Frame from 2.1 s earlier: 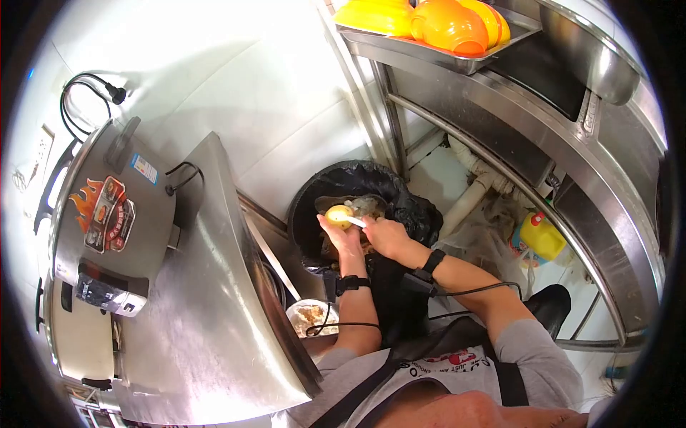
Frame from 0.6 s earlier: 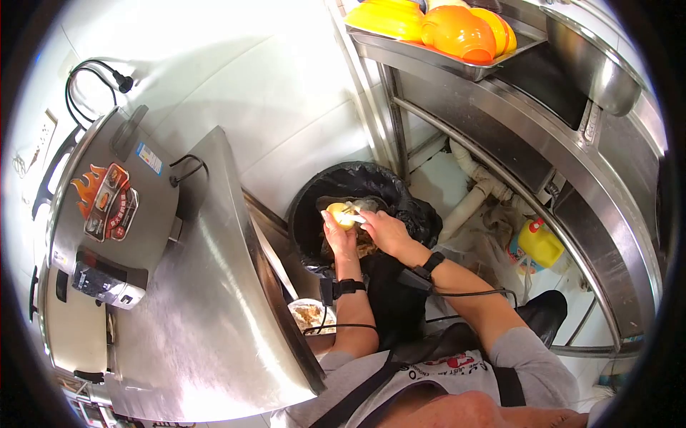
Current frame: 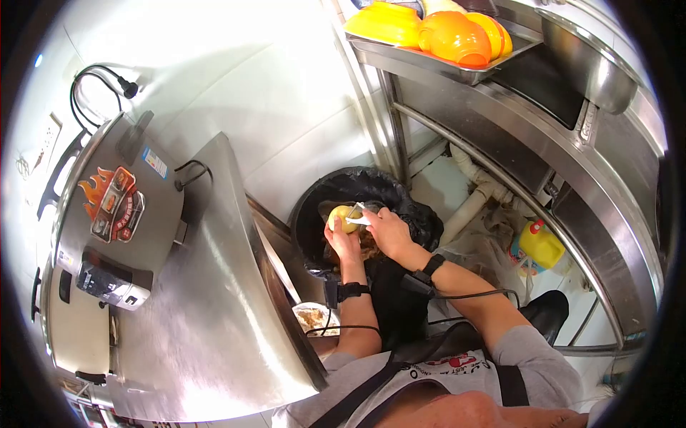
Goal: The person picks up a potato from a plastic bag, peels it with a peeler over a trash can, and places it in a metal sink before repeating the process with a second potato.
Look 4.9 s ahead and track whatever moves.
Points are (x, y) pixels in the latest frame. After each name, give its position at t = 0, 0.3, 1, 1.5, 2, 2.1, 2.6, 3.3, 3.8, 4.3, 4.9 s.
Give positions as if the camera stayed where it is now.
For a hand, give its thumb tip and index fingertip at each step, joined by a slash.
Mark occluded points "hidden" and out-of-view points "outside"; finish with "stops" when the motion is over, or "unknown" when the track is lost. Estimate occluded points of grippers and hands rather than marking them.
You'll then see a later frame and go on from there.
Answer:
peeled yellow potato: (343, 219) (337, 218) (329, 222) (343, 222) (602, 151) (631, 151) hidden hidden hidden hidden hidden
white vegetable peeler: (359, 218) (371, 231) (369, 217) (434, 228) (517, 265) (523, 266) (542, 263) (549, 266) (538, 265) stops
translucent plastic bag of potatoes: (482, 251) (482, 251) (482, 251) (482, 251) (482, 251) (482, 251) (482, 251) (482, 251) (482, 251) (470, 283) (484, 276)
left hand: (334, 218)/(332, 215) (324, 220)/(327, 215) (311, 226)/(323, 214) (328, 216)/(338, 219) (607, 138)/(598, 113) (641, 159)/(627, 117) (606, 184)/(606, 175) (415, 137)/(410, 130) (489, 221)/(487, 210) (469, 313)/(468, 307) (484, 237)/(485, 234)
right hand: (371, 228)/(368, 212) (382, 236)/(377, 222) (380, 228)/(385, 223) (441, 243)/(439, 232) (520, 275)/(518, 268) (525, 278)/(523, 271) (542, 276)/(542, 268) (550, 278)/(548, 272) (537, 276)/(538, 270) stops

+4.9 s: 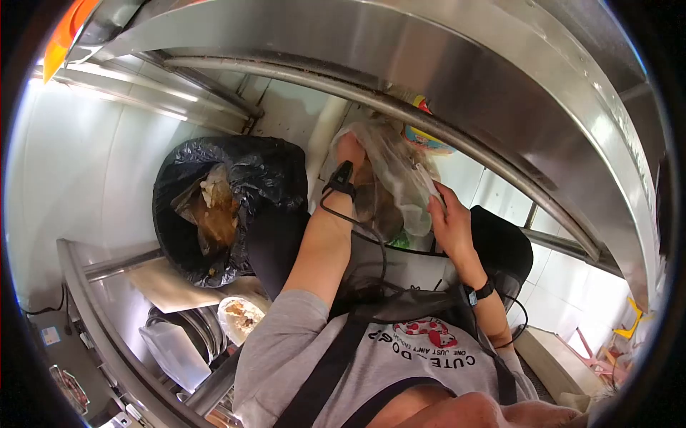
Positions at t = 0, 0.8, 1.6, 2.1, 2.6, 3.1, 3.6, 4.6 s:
oblong potato: hidden hidden (304, 190) (178, 220) (193, 226) (193, 229) (203, 224) (202, 223)
white vegetable peeler: (428, 182) (434, 187) (396, 225) (218, 241) (181, 222) (204, 243) (198, 222) (211, 229)
translucent plastic bag of potatoes: (384, 182) (380, 167) (369, 173) stops
left hand: (359, 143)/(359, 138) (384, 144)/(378, 142) (292, 182)/(308, 166) (153, 231)/(166, 205) (171, 228)/(182, 214) (177, 237)/(185, 219) (184, 224)/(190, 216) (184, 224)/(195, 211)
right hand: (432, 200)/(435, 184) (440, 202)/(444, 190) (408, 247)/(408, 221) (239, 252)/(226, 225) (188, 224)/(184, 210) (211, 244)/(212, 237) (207, 228)/(207, 218) (217, 231)/(214, 221)

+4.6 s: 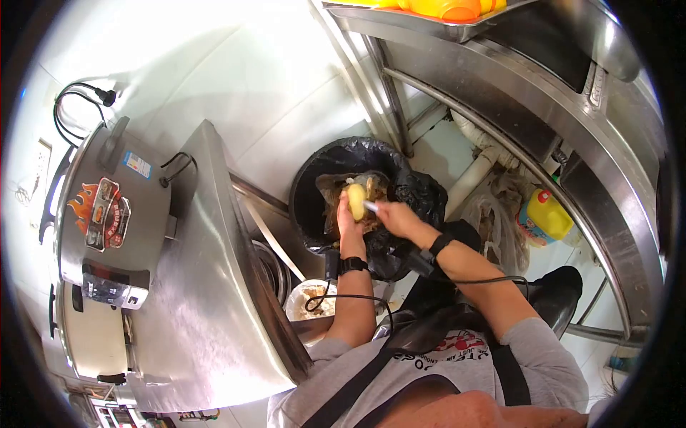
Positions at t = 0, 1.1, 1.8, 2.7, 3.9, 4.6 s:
oblong potato: (356, 201) (356, 192) hidden hidden (359, 186) (363, 211)
white vegetable peeler: (371, 207) (364, 210) (405, 178) (398, 178) (388, 205) (365, 204)
left hand: (342, 192)/(353, 190) (342, 200)/(347, 197) (373, 192)/(371, 186) (387, 196)/(387, 189) (351, 185)/(353, 182) (349, 201)/(352, 200)
right hand: (377, 211)/(375, 203) (373, 212)/(373, 205) (411, 186)/(407, 183) (407, 182)/(401, 180) (396, 208)/(393, 191) (375, 211)/(375, 203)

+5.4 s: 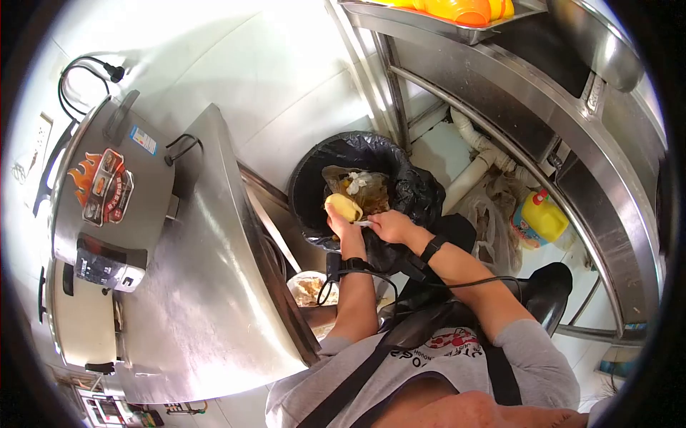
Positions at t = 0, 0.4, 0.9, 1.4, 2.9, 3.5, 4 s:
oblong potato: (344, 208) (356, 202) (344, 207) (346, 204) (349, 202) (358, 201) (351, 200)
white vegetable peeler: (362, 224) (369, 186) (365, 213) (362, 224) (367, 207) (368, 189) (372, 191)
left hand: (327, 202)/(334, 201) (342, 192)/(352, 190) (328, 201)/(338, 198) (332, 198)/(338, 200) (332, 201)/(346, 195) (342, 191)/(355, 192) (336, 193)/(350, 192)
right hand: (370, 224)/(370, 220) (378, 191)/(377, 185) (375, 216)/(373, 211) (371, 224)/(369, 221) (376, 217)/(374, 208) (377, 194)/(376, 186) (380, 199)/(379, 190)

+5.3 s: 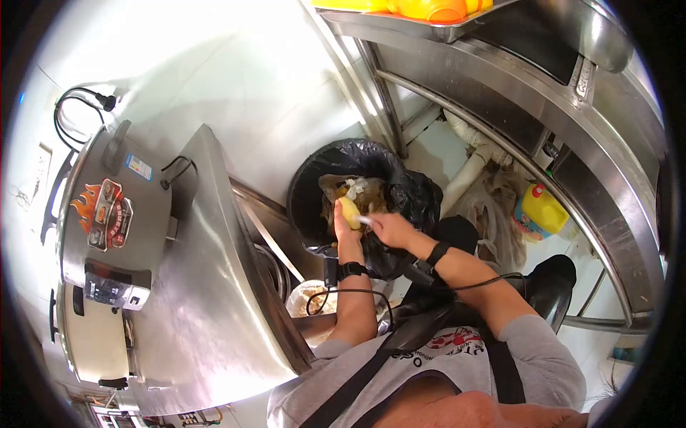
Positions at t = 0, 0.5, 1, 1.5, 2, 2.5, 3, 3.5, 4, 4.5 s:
white vegetable peeler: (364, 219) (365, 219) (366, 220) (362, 210) (361, 215) (359, 219) (363, 206) (370, 194) (369, 209) (369, 216)
right hand: (372, 224)/(371, 221) (373, 222)/(371, 217) (373, 223)/(371, 220) (373, 217)/(371, 206) (372, 224)/(370, 211) (369, 222)/(368, 214) (372, 216)/(369, 209) (379, 201)/(378, 192) (377, 215)/(375, 209) (374, 222)/(370, 216)

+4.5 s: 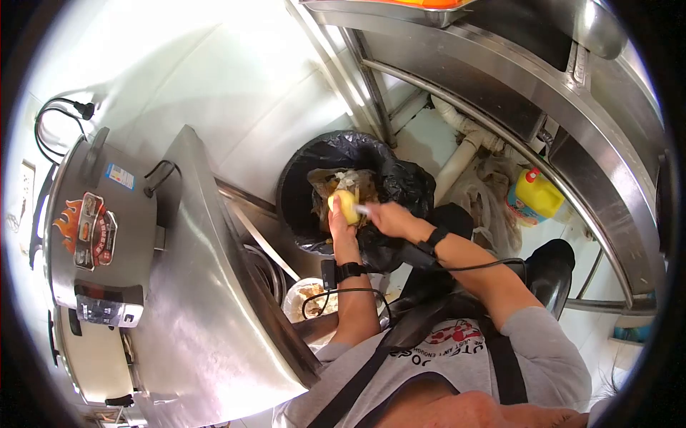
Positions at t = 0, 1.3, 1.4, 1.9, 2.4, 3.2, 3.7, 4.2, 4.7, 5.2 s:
white vegetable peeler: (363, 210) (352, 186) (350, 192) (360, 202) (358, 198) (350, 212) (353, 207) (357, 198) (361, 198) (357, 222)
left hand: (332, 196)/(339, 196) (323, 192)/(339, 187) (327, 190)/(342, 187) (318, 201)/(332, 197) (320, 200)/(326, 196) (315, 206)/(332, 195) (317, 205)/(330, 198) (320, 202)/(334, 193) (316, 202)/(330, 193) (315, 205)/(330, 197)
right hand: (368, 216)/(364, 209) (360, 194)/(359, 184) (360, 199)/(358, 189) (370, 211)/(366, 200) (368, 207)/(366, 196) (363, 223)/(360, 210) (364, 214)/(363, 202) (368, 207)/(365, 196) (371, 209)/(368, 197) (367, 228)/(365, 216)

